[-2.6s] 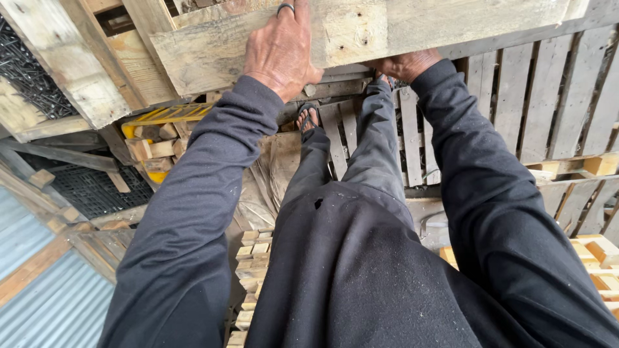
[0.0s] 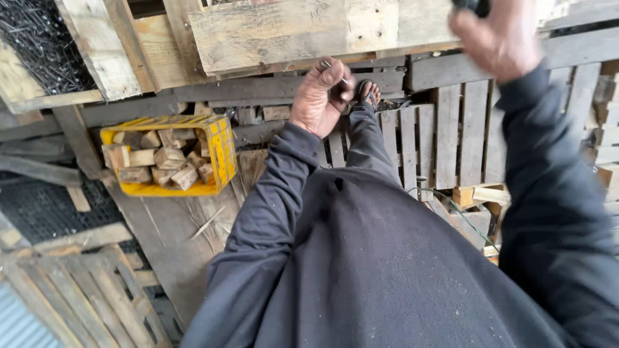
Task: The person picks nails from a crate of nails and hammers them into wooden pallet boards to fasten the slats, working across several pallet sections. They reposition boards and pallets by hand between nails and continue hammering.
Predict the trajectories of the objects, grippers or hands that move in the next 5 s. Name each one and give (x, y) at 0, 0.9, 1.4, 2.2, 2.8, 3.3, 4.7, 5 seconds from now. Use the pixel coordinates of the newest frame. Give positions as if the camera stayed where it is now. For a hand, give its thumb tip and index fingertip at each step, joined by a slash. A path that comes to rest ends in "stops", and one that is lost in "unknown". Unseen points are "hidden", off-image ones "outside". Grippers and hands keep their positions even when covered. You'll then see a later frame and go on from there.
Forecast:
claw hammer with black grip: hidden (412, 113) (409, 97) (404, 74) (430, 77) (597, 185) (459, 114) (545, 42)
pale wooden pallet board with blocks: (370, 27) (370, 27) (370, 27) (370, 27) (370, 27) (373, 15) (368, 20) (373, 18)
small bunch of nails: (335, 79) (343, 8) (347, 6) (369, 23) (372, 21) outside outside outside
left hand: (334, 67)/(335, 73) (366, 10)/(364, 12) (370, 11)/(366, 5) (379, 26)/(380, 14) (383, 24)/(380, 20) outside outside outside

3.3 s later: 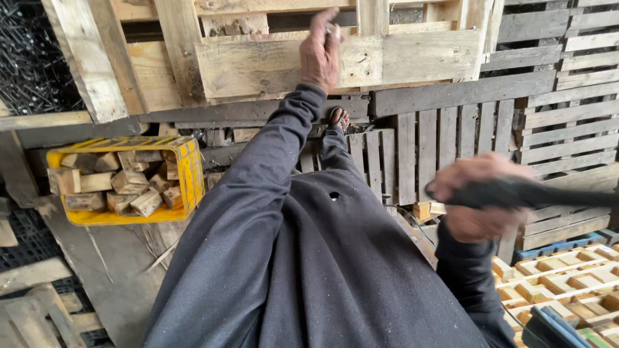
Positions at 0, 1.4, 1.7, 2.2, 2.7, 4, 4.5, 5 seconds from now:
claw hammer with black grip: (546, 196) (437, 143) (491, 93) (404, 100) (384, 103) (374, 114) (379, 119) (371, 124)
small bunch of nails: (331, 31) (319, 25) (321, 22) (313, 35) (304, 48) (295, 33) stops
left hand: (338, 29)/(338, 12) (323, 27)/(319, 15) (327, 24)/(323, 17) (323, 17)/(320, 19) (326, 44)/(324, 44) (294, 29)/(292, 22) (298, 29)/(293, 25) (299, 30)/(296, 26)
right hand: (507, 216)/(466, 180) (417, 118)/(409, 118) (442, 140)/(430, 137) (390, 137)/(389, 144) (376, 146)/(375, 152) (378, 149)/(378, 159) (384, 154)/(383, 162) (371, 148)/(370, 154)

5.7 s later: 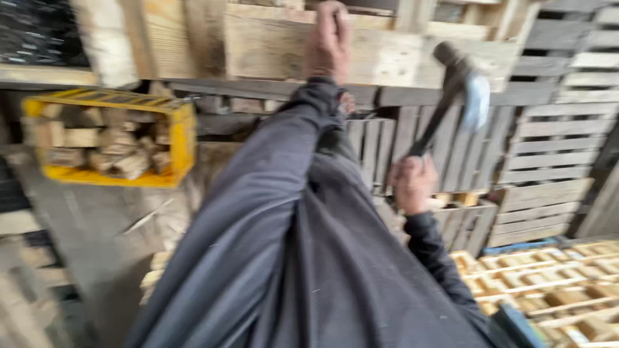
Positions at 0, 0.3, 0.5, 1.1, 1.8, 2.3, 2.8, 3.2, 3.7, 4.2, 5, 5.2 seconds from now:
claw hammer with black grip: (438, 114) (471, 66) (593, 144) outside outside hidden hidden hidden hidden hidden hidden hidden
pale wooden pallet board with blocks: (392, 60) (397, 57) (401, 56) (399, 58) (378, 61) (379, 59) (378, 61) (385, 58) (376, 72) (387, 75) (367, 72) (365, 76)
small bunch of nails: hidden hidden hidden hidden hidden hidden (214, 39) (197, 61) hidden hidden (222, 71) (224, 71)
left hand: (341, 11)/(338, 5) (333, 8)/(331, 5) (330, 6)/(328, 1) (282, 11)/(284, 4) (225, 33)/(213, 21) (235, 42)/(228, 34) (227, 35)/(225, 43) (183, 29)/(194, 45) (243, 83)/(223, 57) unknown
right hand: (409, 151)/(404, 160) (450, 130)/(438, 134) (531, 165)/(507, 135) (449, 17)/(467, 3) (298, 105)/(296, 68) (277, 77)/(276, 61) (276, 78)/(277, 58) (276, 81)/(280, 63) (279, 86)/(284, 67) (285, 84)/(278, 70) (282, 83)/(282, 64) (282, 83)/(278, 64)

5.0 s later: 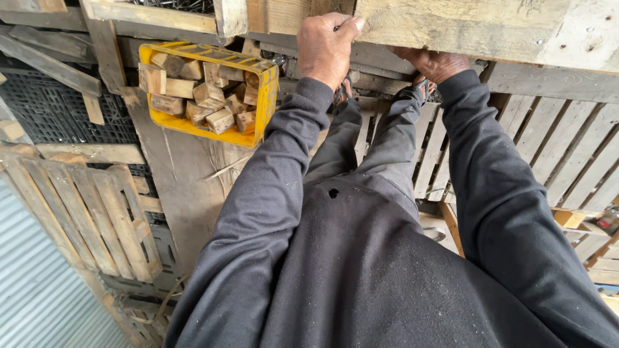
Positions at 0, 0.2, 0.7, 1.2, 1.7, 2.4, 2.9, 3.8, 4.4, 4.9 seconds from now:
claw hammer with black grip: hidden hidden hidden outside outside (489, 107) (498, 89) (485, 107) (501, 80) (488, 87)
pale wooden pallet board with blocks: (571, 31) (570, 39) outside stops
small bunch of nails: (338, 27) (339, 27) (363, 39) (391, 52) (373, 45) (395, 2) (409, 9) hidden hidden hidden
left hand: (363, 19)/(356, 19) (362, 19)/(356, 23) (333, 24)/(333, 27) (374, 36)/(383, 29) (369, 28)/(370, 29) (420, 2)/outside (428, 10)/outside outside outside outside
right hand: (393, 48)/(397, 25) (394, 48)/(395, 24) (400, 71)/(411, 51) outside outside (464, 154)/(464, 150) (483, 139)/(480, 142) (487, 134)/(481, 142) (494, 126)/(490, 138) (487, 129)/(483, 138)

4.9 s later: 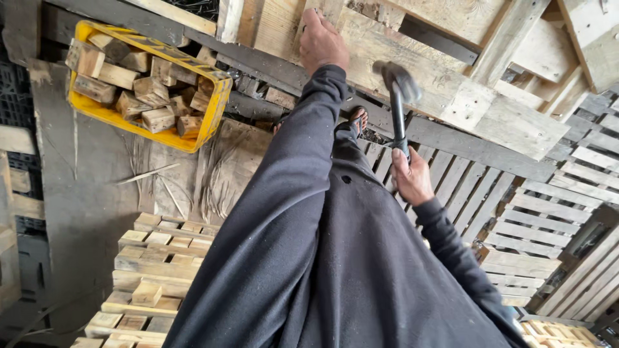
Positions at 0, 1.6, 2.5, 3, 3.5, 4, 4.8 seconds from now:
claw hammer with black grip: (399, 118) (470, 86) (424, 78) (397, 89) (391, 94) (415, 48) outside
pale wooden pallet board with blocks: (464, 102) (464, 102) (464, 102) (464, 102) (464, 102) (464, 102) (461, 87)
left hand: (323, 12)/(317, 11) (333, 12)/(333, 4) (306, 25)/(301, 27) (304, 30)/(303, 34) (303, 32)/(305, 35) (301, 30)/(298, 30) unknown
right hand: (396, 151)/(393, 159) (432, 144)/(419, 136) (433, 130)/(419, 136) (410, 128)/(412, 135) (409, 131)/(415, 128) (422, 98)/(422, 105) (455, 71)/(464, 71)

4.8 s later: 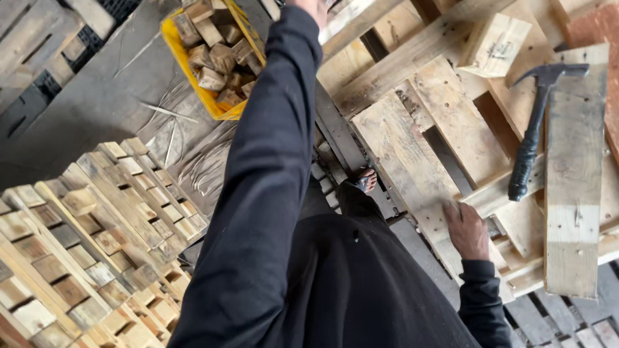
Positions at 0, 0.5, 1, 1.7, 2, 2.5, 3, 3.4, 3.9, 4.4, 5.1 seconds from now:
pale wooden pallet board with blocks: (440, 213) (441, 215) (257, 160) (92, 191) (88, 209) (97, 207) (107, 207) (106, 208) (104, 206) (107, 203) (112, 204)
right hand: (448, 204)/(455, 210) (452, 206)/(462, 207) (254, 155)/(259, 147) (101, 169)/(109, 166) (98, 199)/(102, 194) (87, 216)/(91, 203) (112, 210)/(119, 197) (93, 199)/(106, 193) (92, 199)/(96, 195) (91, 199)/(94, 195) (141, 184)/(149, 181)

